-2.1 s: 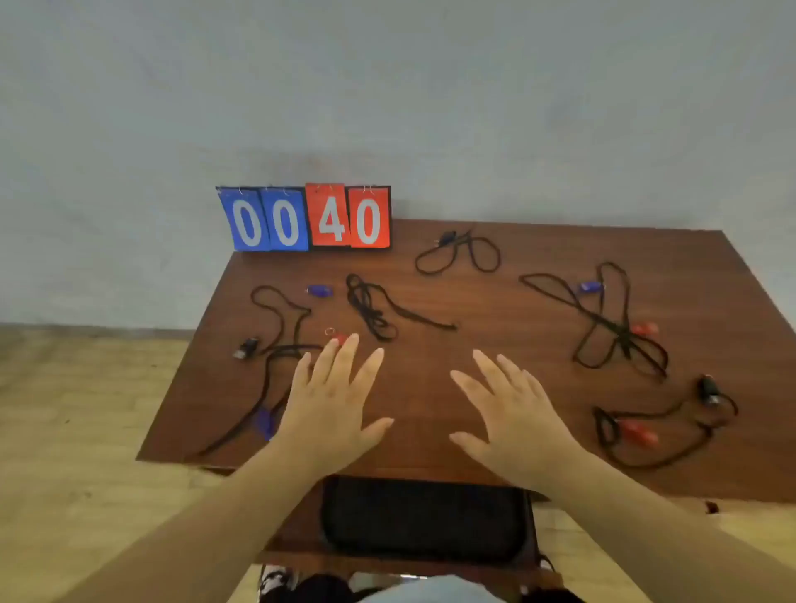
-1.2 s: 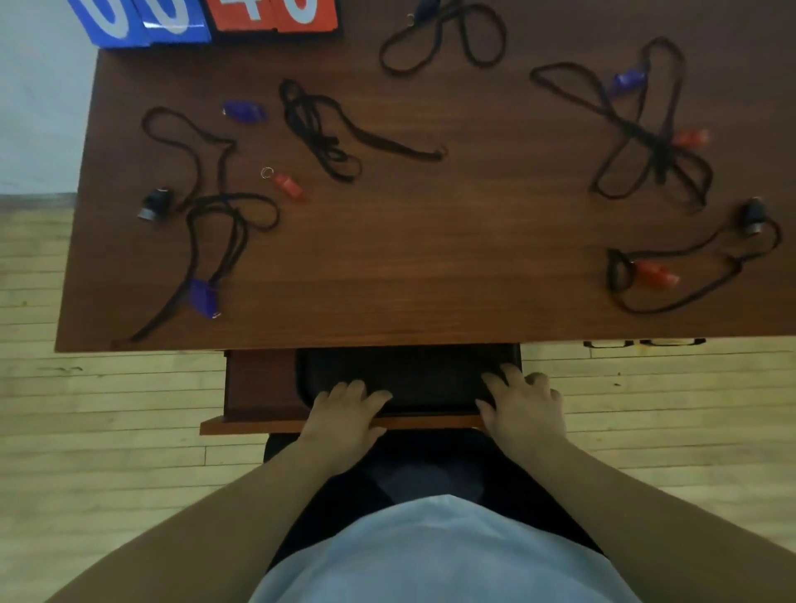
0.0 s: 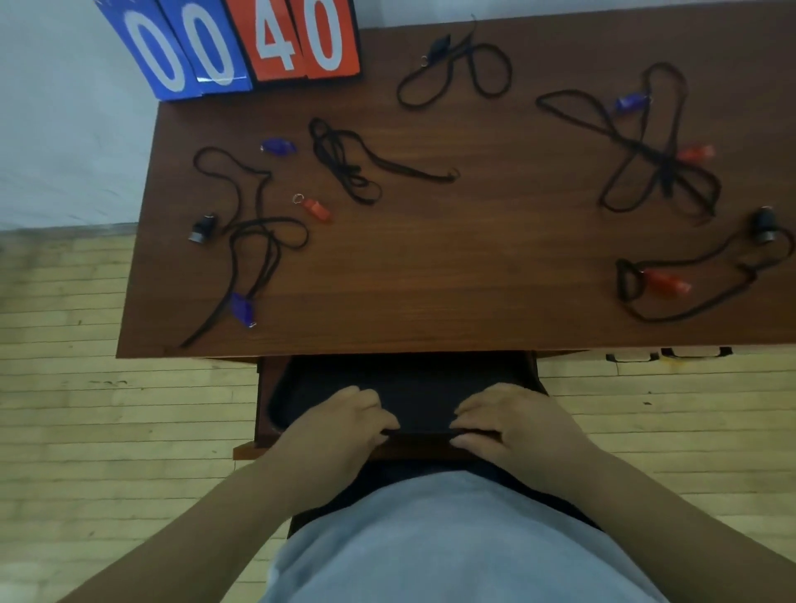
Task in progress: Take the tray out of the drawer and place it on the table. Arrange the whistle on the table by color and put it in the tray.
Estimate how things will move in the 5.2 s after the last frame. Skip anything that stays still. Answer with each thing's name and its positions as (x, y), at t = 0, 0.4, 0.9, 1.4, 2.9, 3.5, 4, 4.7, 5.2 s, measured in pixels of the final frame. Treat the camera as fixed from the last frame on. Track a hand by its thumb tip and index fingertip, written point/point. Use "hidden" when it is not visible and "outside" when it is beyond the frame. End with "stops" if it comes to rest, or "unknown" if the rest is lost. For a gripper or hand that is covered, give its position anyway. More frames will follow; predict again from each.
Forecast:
black plastic tray: (404, 388) (408, 340) (467, 265) (460, 273) (445, 253) stops
blue whistle: (243, 310) (243, 310) (243, 310) (243, 310) hidden (385, 218) (382, 218) (375, 206) (374, 198)
red whistle: (316, 209) (316, 209) (316, 209) (316, 209) hidden (441, 209) (436, 206) (414, 192) (414, 195)
left hand: (392, 422)/(410, 413) (381, 285)/(403, 295) (426, 269)/(457, 256) (452, 351)/(468, 315) (237, 302)/(237, 292) (390, 218)/(390, 202) (392, 223)/(392, 210) (383, 211)/(384, 190) (375, 199)/(380, 179)
right hand: (451, 436)/(444, 422) (470, 298)/(463, 315) (528, 281)/(503, 265) (508, 354)/(509, 293) (321, 205)/(309, 201) (434, 214)/(430, 204) (430, 208)/(427, 203) (421, 199)/(409, 188) (416, 207)/(403, 182)

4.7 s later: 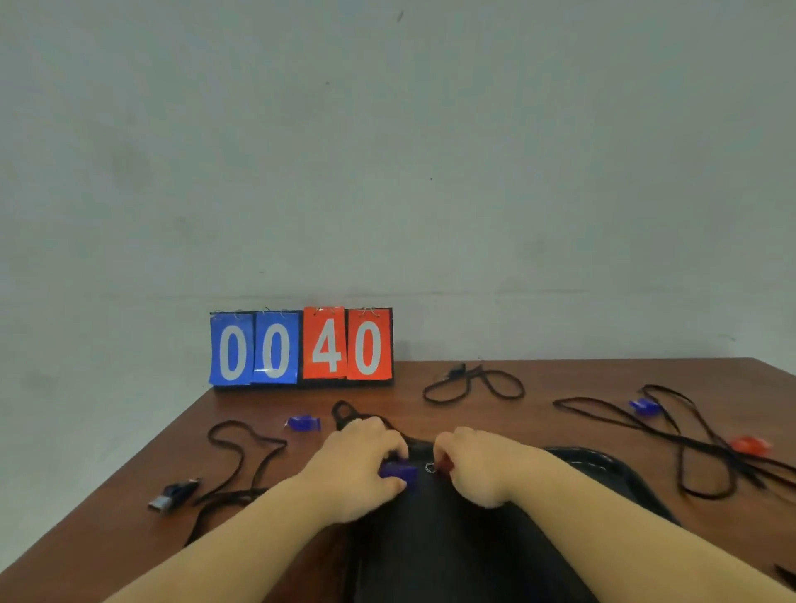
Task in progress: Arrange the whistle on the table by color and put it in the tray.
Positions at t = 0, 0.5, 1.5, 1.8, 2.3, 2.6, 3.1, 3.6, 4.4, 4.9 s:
red whistle: (444, 465) (441, 465) (440, 467) (432, 475) (419, 474) (412, 467) stops
black whistle: (174, 495) (174, 495) (174, 495) (174, 495) (174, 495) (174, 495) (174, 495) (169, 478) (161, 450) (345, 432)
blue whistle: (302, 424) (302, 424) (302, 424) (302, 424) (302, 424) (302, 424) (302, 424) (302, 424) (339, 409) (460, 430)
left hand: (408, 481)/(410, 457) (398, 469)/(406, 445) (392, 468)/(400, 442) (390, 468)/(400, 442) (411, 498)/(401, 439) (406, 478)/(396, 434) (393, 450)/(382, 420) (213, 472)/(212, 445) (174, 460)/(164, 448) (352, 443)/(346, 427)
right hand: (453, 470)/(438, 461) (449, 480)/(431, 451) (449, 477)/(439, 454) (456, 475)/(426, 461) (419, 481)/(409, 458) (412, 470)/(410, 447) (432, 449)/(420, 431) (313, 426)/(308, 406) (339, 419)/(327, 395) (459, 443)/(442, 418)

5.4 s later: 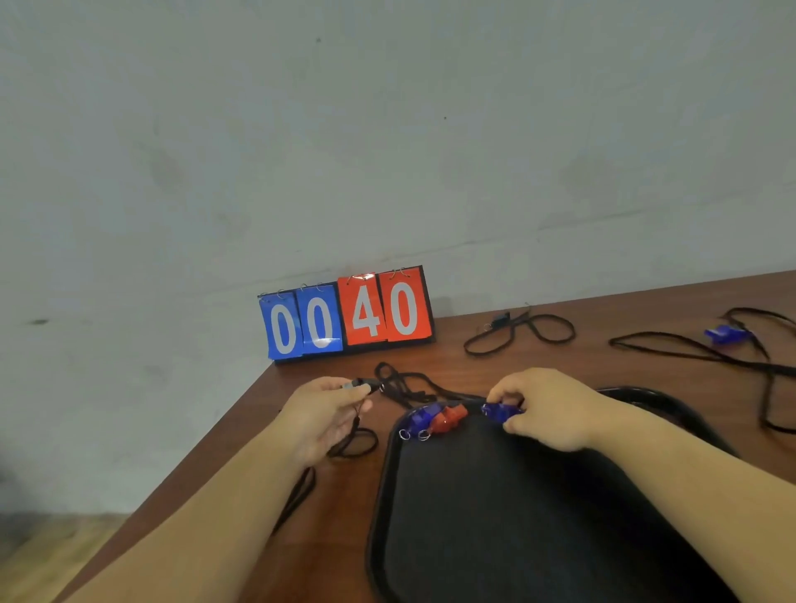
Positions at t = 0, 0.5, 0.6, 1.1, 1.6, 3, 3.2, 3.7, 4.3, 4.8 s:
black whistle: (361, 385) (337, 381) (329, 382) (355, 360) (463, 389) (478, 415) stops
blue whistle: (501, 412) (500, 415) (500, 415) (502, 416) (511, 422) (514, 409) (512, 411) (506, 428) (494, 416) (495, 416)
left hand: (368, 392)/(363, 386) (346, 382)/(339, 374) (338, 385)/(327, 372) (367, 358)/(351, 348) (467, 399)/(471, 377) (473, 422)/(464, 389) (472, 422)/(466, 384) (468, 423)/(465, 389) (482, 431)/(465, 382) (482, 426)/(467, 386)
right hand: (505, 424)/(486, 400) (499, 426)/(483, 405) (500, 427)/(483, 406) (501, 426)/(484, 408) (512, 432)/(491, 413) (520, 414)/(508, 401) (522, 404)/(512, 407) (518, 433)/(497, 419) (496, 422)/(487, 399) (509, 413)/(499, 392)

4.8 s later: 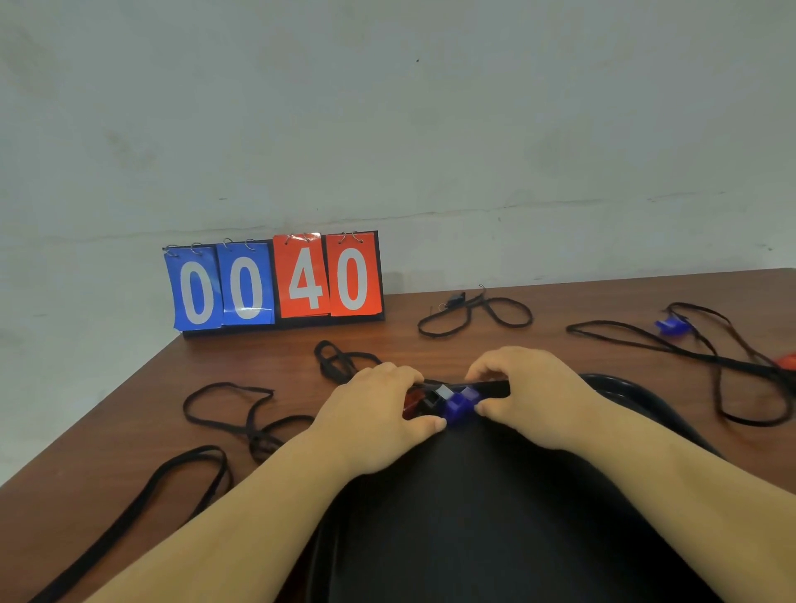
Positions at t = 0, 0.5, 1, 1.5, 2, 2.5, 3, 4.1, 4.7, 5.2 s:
red whistle: hidden hidden outside outside outside outside (715, 398) (710, 364) (745, 383) (680, 363)
red whistle: (786, 363) (786, 363) (786, 363) (786, 363) (793, 358) outside (594, 326) (561, 322) (567, 305) (536, 352)
black lanyard: (713, 361) (713, 361) (713, 361) (713, 361) (713, 361) (746, 361) (675, 368) (670, 368) (678, 373) (678, 373)
left hand: (445, 416)/(427, 370) (463, 412)/(435, 355) outside outside outside outside (640, 345)/(603, 325) (559, 313)/(550, 314) (568, 291)/(554, 296) (552, 323)/(547, 320)
right hand: (475, 402)/(463, 378) (540, 412)/(515, 361) outside outside outside outside (712, 403)/(706, 394) (710, 360)/(711, 367) (743, 381)/(746, 378) (667, 361)/(662, 349)

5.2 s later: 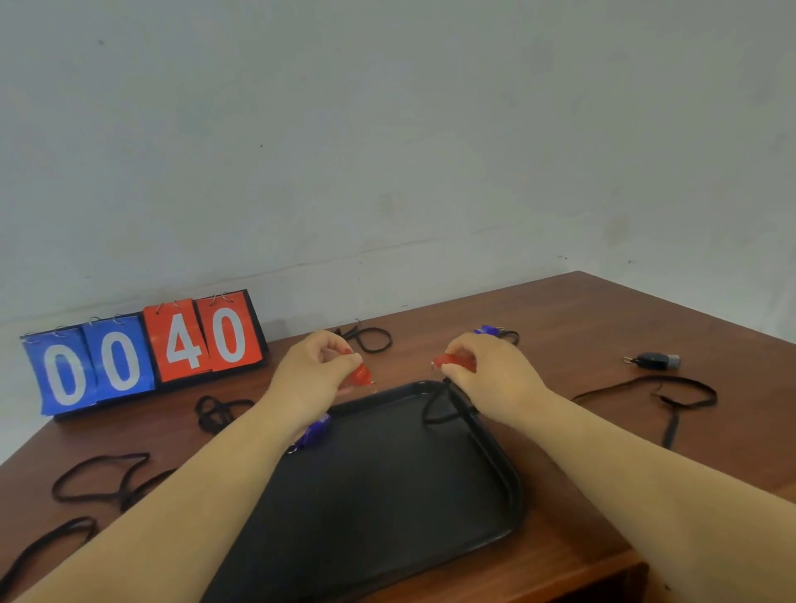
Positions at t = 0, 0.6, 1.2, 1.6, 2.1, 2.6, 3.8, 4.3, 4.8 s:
red whistle: (455, 363) (361, 426) (346, 423) (341, 419) stops
red whistle: (357, 374) (292, 400) (280, 407) (290, 407) (307, 404) (347, 405) (363, 410) stops
left hand: (357, 352)/(355, 350) (295, 385)/(301, 388) (299, 403)/(299, 395) (301, 414)/(308, 385) (309, 413)/(306, 393) (328, 432)/(313, 382) (319, 430)/(318, 390) (326, 429)/(318, 392) (331, 420)/(320, 387)
right hand: (442, 364)/(443, 356) (366, 428)/(354, 421) (350, 427)/(344, 411) (345, 422)/(342, 406) (327, 418)/(320, 394) (357, 409)/(353, 395) (362, 415)/(356, 400) (364, 411)/(355, 389) (367, 388)/(362, 369)

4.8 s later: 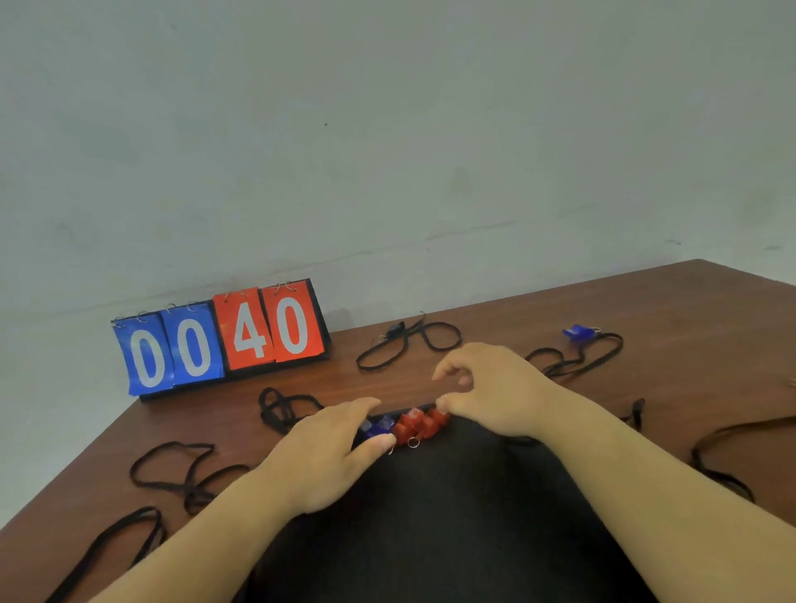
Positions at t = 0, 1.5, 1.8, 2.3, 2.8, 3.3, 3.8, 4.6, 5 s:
blue whistle: (580, 333) (561, 309) (536, 323) (513, 346) (510, 344) (469, 404) (465, 460) (466, 430) (461, 414)
black whistle: (396, 331) (402, 330) (388, 330) (378, 328) (385, 308) (401, 452) (396, 479) stops
left hand: (393, 434)/(382, 391) (411, 340)/(398, 335) (392, 332)/(390, 332) (382, 330)/(375, 314) (381, 311)/(392, 304) (405, 461)/(416, 447) (412, 491)/(418, 469) (410, 487)/(415, 455) (400, 489)/(408, 464)
right hand: (436, 399)/(430, 376) (533, 331)/(545, 306) (540, 323)/(534, 309) (513, 356)/(507, 336) (505, 358)/(507, 332) (467, 424)/(467, 396) (470, 481)/(454, 452) (469, 434)/(466, 418) (465, 417)/(462, 401)

